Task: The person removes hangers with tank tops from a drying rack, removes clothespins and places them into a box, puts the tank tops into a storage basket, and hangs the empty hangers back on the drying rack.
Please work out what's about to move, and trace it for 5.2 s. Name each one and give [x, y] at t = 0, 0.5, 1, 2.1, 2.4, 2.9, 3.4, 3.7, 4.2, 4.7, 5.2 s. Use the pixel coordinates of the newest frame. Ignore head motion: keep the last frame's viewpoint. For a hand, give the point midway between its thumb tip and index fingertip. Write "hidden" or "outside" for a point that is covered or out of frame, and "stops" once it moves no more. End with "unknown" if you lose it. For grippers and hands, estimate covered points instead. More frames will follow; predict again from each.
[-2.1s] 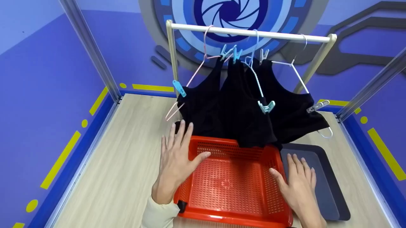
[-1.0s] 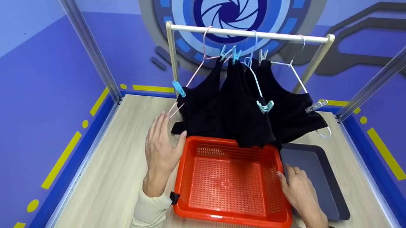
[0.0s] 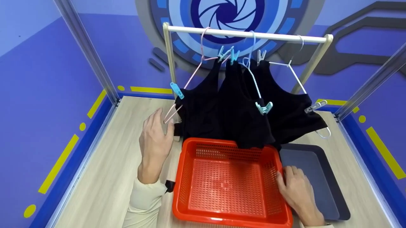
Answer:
pink hanger: [202, 61] [202, 61] [202, 61] [203, 60] [202, 60] [196, 56] [189, 54] [185, 55] [180, 60] [180, 56] [177, 64]
black tank top: [200, 110] [200, 110] [200, 110] [201, 109] [200, 109] [197, 107] [195, 106] [193, 107] [191, 110] [189, 108] [187, 114]
blue clothespin: [177, 91] [177, 91] [177, 91] [178, 91] [175, 89] [171, 87] [164, 87] [160, 89] [155, 94] [152, 90] [146, 99]
pale teal clothespin: [223, 54] [223, 54] [223, 54] [224, 54] [223, 54] [222, 51] [219, 48] [216, 49] [213, 54] [215, 50] [214, 59]
left hand: [170, 117] [169, 113] [174, 108] [180, 107] [177, 106] [175, 103] [169, 102] [166, 105] [159, 109] [156, 108] [150, 115]

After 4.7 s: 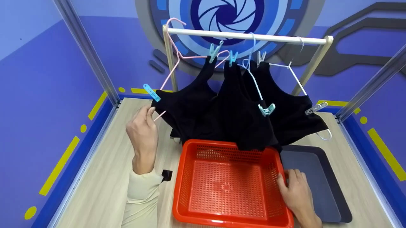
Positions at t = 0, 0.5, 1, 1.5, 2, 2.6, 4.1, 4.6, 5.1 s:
pink hanger: [180, 58] [177, 66] [176, 81] [177, 93] [177, 103] [181, 121] [201, 142] [215, 141] [229, 143]
black tank top: [189, 110] [187, 116] [187, 124] [186, 128] [188, 131] [191, 137] [199, 149] [206, 149] [212, 149]
blue clothespin: [152, 92] [146, 101] [143, 113] [142, 122] [141, 131] [142, 142] [159, 154] [172, 150] [186, 149]
pale teal clothespin: [214, 52] [213, 61] [216, 76] [220, 90] [220, 101] [224, 124] [244, 152] [257, 153] [267, 155]
left hand: [156, 110] [150, 117] [147, 129] [144, 138] [144, 146] [143, 157] [156, 165] [170, 160] [182, 159]
right hand: [282, 176] [282, 176] [282, 176] [282, 176] [282, 176] [283, 176] [283, 176] [290, 177] [296, 173]

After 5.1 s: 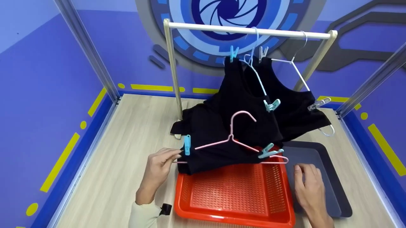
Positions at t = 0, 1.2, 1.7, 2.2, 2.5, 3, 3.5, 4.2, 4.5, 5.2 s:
pink hanger: [231, 139] [235, 149] stops
blue clothespin: [188, 145] [194, 152] stops
pale teal clothespin: [270, 151] [271, 160] [271, 162] [273, 162] [278, 160] [296, 159] [304, 164] [300, 178] [299, 182] [297, 185]
left hand: [184, 155] [190, 162] stops
right hand: [297, 169] [273, 160] [274, 164] [276, 165] [282, 163] [295, 160] [303, 164] [301, 180] [301, 184] [301, 188]

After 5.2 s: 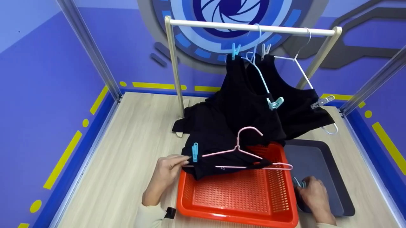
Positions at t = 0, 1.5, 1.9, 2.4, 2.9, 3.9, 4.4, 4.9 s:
black tank top: [216, 144] [216, 145] [216, 144] [216, 145] [215, 145] [212, 135] stops
right hand: [303, 186] [300, 168] [291, 164] [259, 162] [227, 162] [201, 153] [196, 158] [196, 156]

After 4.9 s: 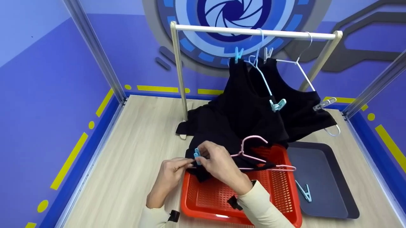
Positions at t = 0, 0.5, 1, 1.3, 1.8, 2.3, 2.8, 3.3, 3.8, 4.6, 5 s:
black tank top: [216, 138] [217, 139] [217, 138] [217, 137] [217, 136] [216, 138] [216, 144] stops
blue clothespin: [197, 155] [196, 156] [198, 157] [200, 155] [200, 151] [209, 154] [222, 160] [244, 159] [272, 157] [316, 164] [328, 169]
right hand: [200, 157] [198, 158] [199, 158] [201, 155] [201, 155] [209, 158] [221, 163] [243, 162] [272, 159] [315, 165] [327, 170]

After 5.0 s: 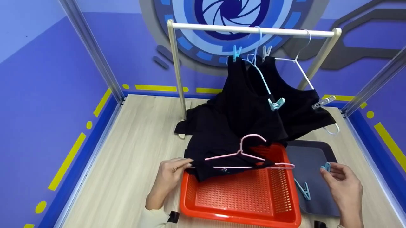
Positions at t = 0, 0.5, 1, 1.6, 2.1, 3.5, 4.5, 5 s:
blue clothespin: [327, 167] [329, 176] [326, 185] [323, 190] [323, 190] [324, 196] stops
left hand: [195, 165] [194, 165] [194, 165] [194, 165] [194, 165] [195, 165] [193, 163] [205, 163]
right hand: [326, 168] [330, 177] [329, 186] [326, 192] [326, 192] [270, 158] [247, 159] [245, 159]

